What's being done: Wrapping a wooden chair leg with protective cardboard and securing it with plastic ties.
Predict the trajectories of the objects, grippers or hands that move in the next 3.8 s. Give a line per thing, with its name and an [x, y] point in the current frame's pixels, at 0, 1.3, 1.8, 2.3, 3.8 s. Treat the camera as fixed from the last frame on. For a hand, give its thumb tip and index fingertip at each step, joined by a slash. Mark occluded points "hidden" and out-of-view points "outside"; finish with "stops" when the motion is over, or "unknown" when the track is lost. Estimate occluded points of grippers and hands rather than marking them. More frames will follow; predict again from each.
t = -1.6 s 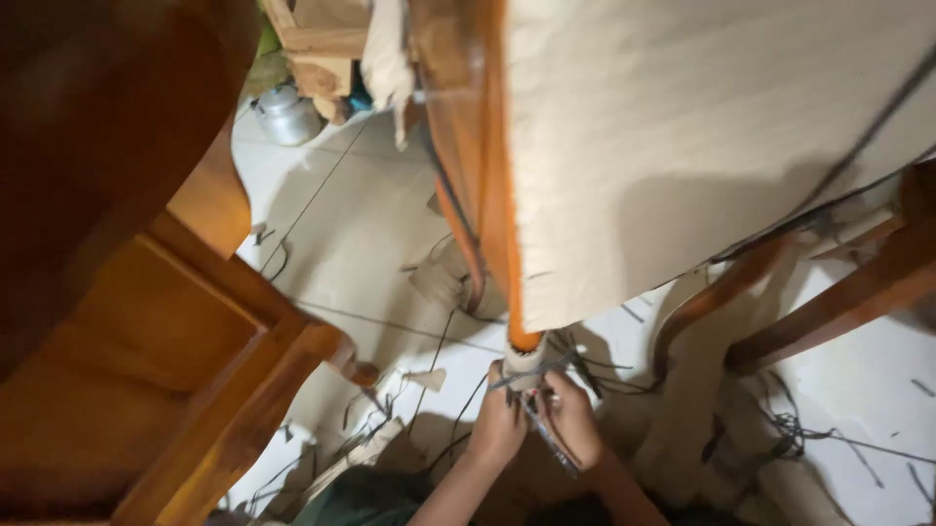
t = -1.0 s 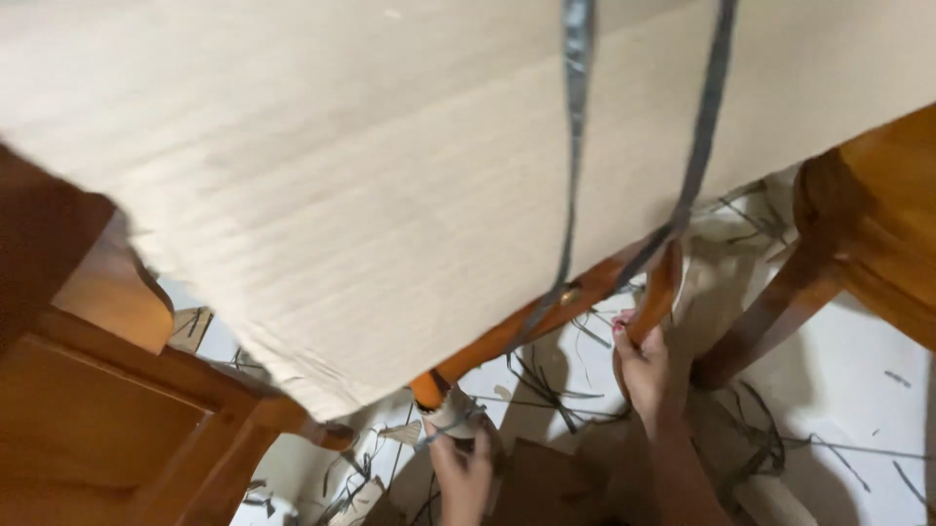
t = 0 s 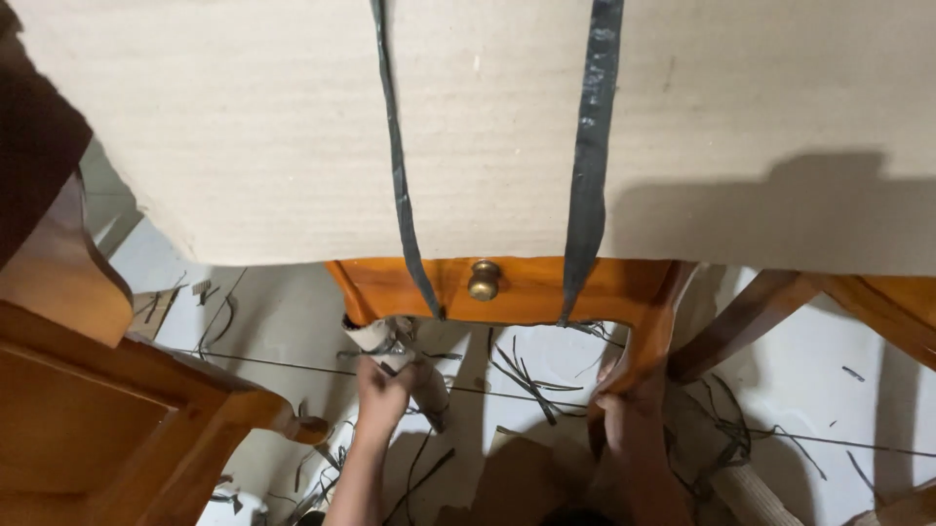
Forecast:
wooden side table with cardboard-covered top: [490, 241] [501, 226] [508, 237] [472, 269] [437, 364]
left hand: [419, 365]/[416, 358] [475, 379]/[448, 305] [561, 437]/[563, 391] [526, 423]/[542, 396] outside
right hand: [599, 401]/[611, 381] [598, 403]/[610, 379] [549, 403]/[556, 381] [504, 419]/[510, 421] [603, 517]/[605, 493]

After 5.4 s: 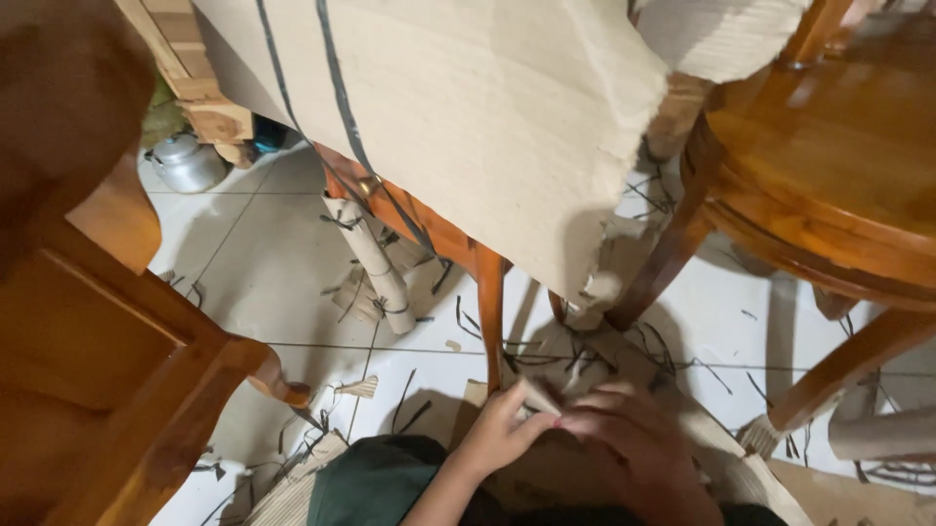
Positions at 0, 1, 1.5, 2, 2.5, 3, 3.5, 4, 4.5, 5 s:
corrugated cardboard strip: [541, 397] [503, 380] [492, 393] [498, 340] [492, 335] [494, 346] [500, 352] [480, 367] [536, 426] [506, 508]
left hand: [554, 411]/[549, 415] [468, 374]/[467, 363] [474, 409]/[450, 408] [476, 326]/[469, 327] [478, 329]/[473, 314] [483, 320]/[484, 301] [475, 328]/[486, 308] [508, 385]/[431, 343] [536, 395]/[530, 389] [504, 516]/[519, 517]
right hand: [581, 430]/[566, 426] [511, 413]/[512, 413] [516, 459]/[512, 413] [522, 341]/[530, 327] [516, 347]/[517, 327] [506, 343]/[525, 320] [570, 410]/[573, 402] [491, 449]/[503, 398] [543, 430]/[533, 409] [572, 445]/[565, 414]

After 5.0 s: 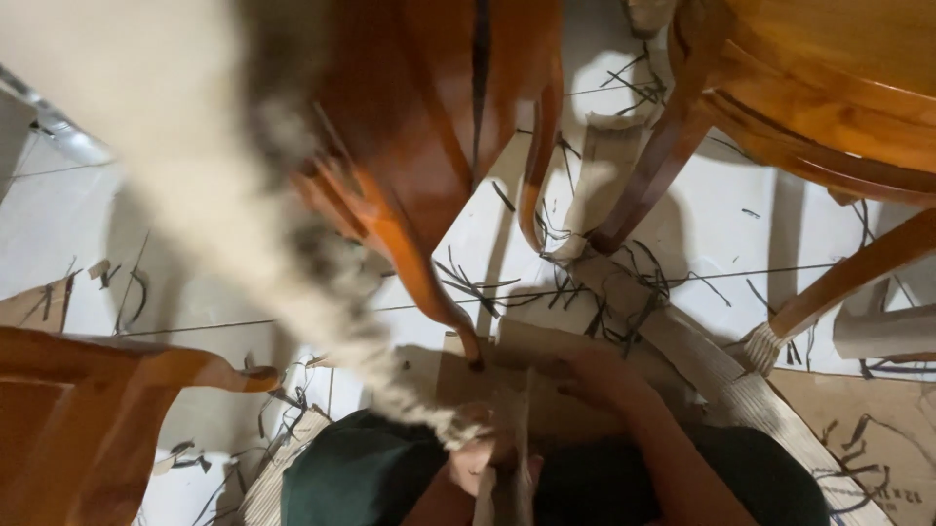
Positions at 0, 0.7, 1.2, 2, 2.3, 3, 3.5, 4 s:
corrugated cardboard strip: [505, 453] [548, 480] [509, 409] [467, 362] [466, 331] [455, 302] [459, 306] [466, 310]
black plastic tie: hidden hidden [539, 348] [554, 329] [511, 314] [481, 333] [459, 361] [432, 292]
left hand: [502, 462]/[518, 458] [527, 426]/[538, 425] [543, 422]/[518, 408] [465, 378]/[465, 333] [436, 331]/[455, 316] [431, 313]/[429, 318] [428, 316]/[427, 295] [448, 285]/[434, 267]
right hand: [562, 392]/[553, 360] [588, 347]/[611, 348] [542, 359]/[529, 335] [563, 331]/[548, 327] [509, 326]/[519, 301] [461, 321]/[498, 290] [482, 309]/[500, 271] [498, 291]/[506, 308]

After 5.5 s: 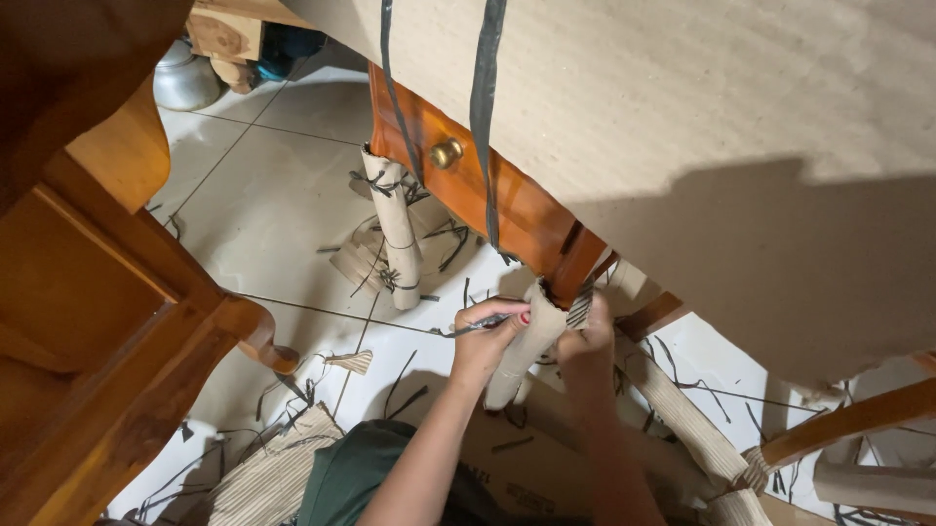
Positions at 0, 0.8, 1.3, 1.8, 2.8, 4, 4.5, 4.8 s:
corrugated cardboard strip: [532, 339] [542, 328] [538, 323] [551, 315] [576, 314] [566, 314] stops
black plastic tie: [480, 326] [479, 337] [471, 335] [537, 325] [578, 348] [598, 337] [588, 340] [583, 338]
left hand: [537, 317]/[530, 307] [537, 310]/[531, 304] [528, 311]/[521, 303] [547, 366]/[548, 360] [553, 343]/[563, 321] [564, 336]/[571, 332] stops
right hand: [568, 324]/[564, 303] [523, 327]/[558, 319] [525, 308]/[549, 312] [565, 318]/[581, 315] [568, 319]/[550, 320] [584, 354]/[573, 345] [583, 372]/[571, 352] [610, 350]/[593, 322]

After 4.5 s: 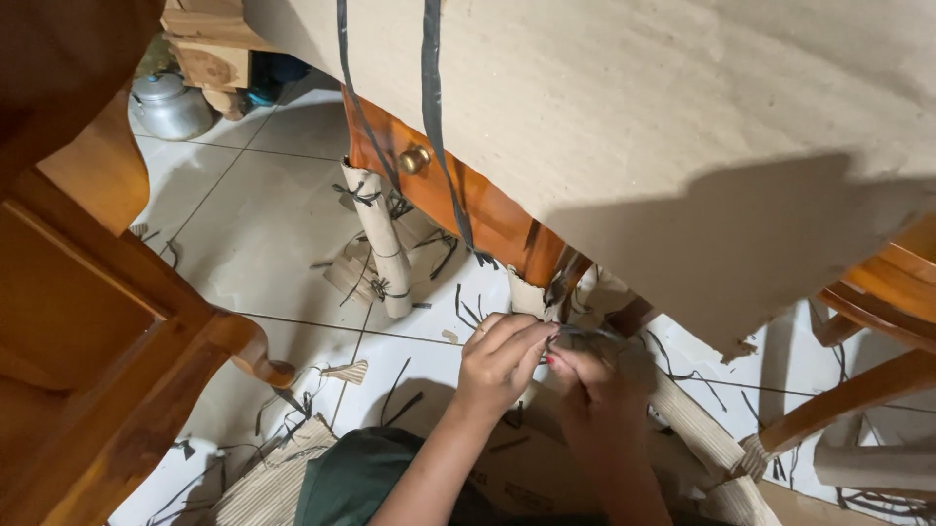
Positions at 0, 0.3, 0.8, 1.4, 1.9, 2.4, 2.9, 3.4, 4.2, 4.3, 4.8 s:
black plastic tie: [567, 336] [562, 334] [546, 335] [546, 335] [547, 333] [547, 342] [548, 340] [542, 342] [530, 326] stops
left hand: [543, 332]/[553, 328] [537, 335]/[550, 332] [526, 345]/[547, 349] [543, 348]/[551, 356] [542, 345]/[550, 351] [540, 343]/[545, 350] [538, 342]/[541, 350] [523, 333]/[516, 343] [494, 324]/[487, 336] [497, 325]/[486, 331] [527, 333]/[535, 345]
right hand: [566, 368]/[554, 349] [589, 344]/[572, 319] [554, 349]/[548, 335] [554, 344]/[568, 335] [560, 343]/[558, 323] [572, 342]/[566, 349] [556, 352]/[550, 339] [597, 355]/[592, 360] [568, 321]/[559, 316] [561, 325]/[556, 317] [557, 319]/[546, 318]

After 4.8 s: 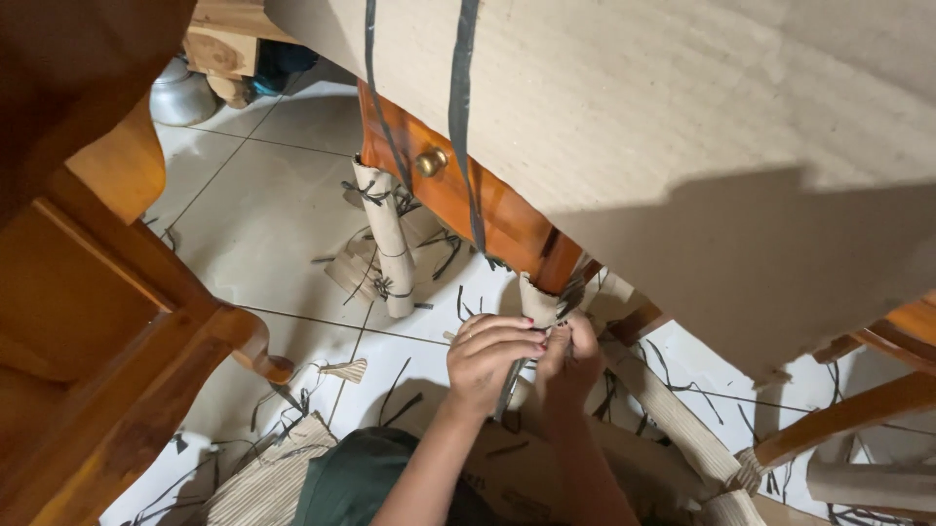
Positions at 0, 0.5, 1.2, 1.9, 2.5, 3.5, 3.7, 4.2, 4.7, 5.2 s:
left hand: [538, 339]/[546, 351] [549, 335]/[537, 338] [538, 342]/[548, 337] [535, 335]/[542, 322] [531, 345]/[527, 324] [526, 344]/[513, 340] [511, 342]/[495, 353] [500, 353]/[478, 344] [514, 458]/[493, 440] [491, 453]/[505, 430]
right hand: [564, 325]/[553, 324] [562, 329]/[553, 329] [563, 356]/[554, 333] [560, 343]/[551, 338] [555, 342]/[543, 335] [548, 352]/[543, 341] [566, 344]/[554, 342] [577, 344]/[576, 334] [548, 468]/[544, 462] [527, 441]/[521, 424]

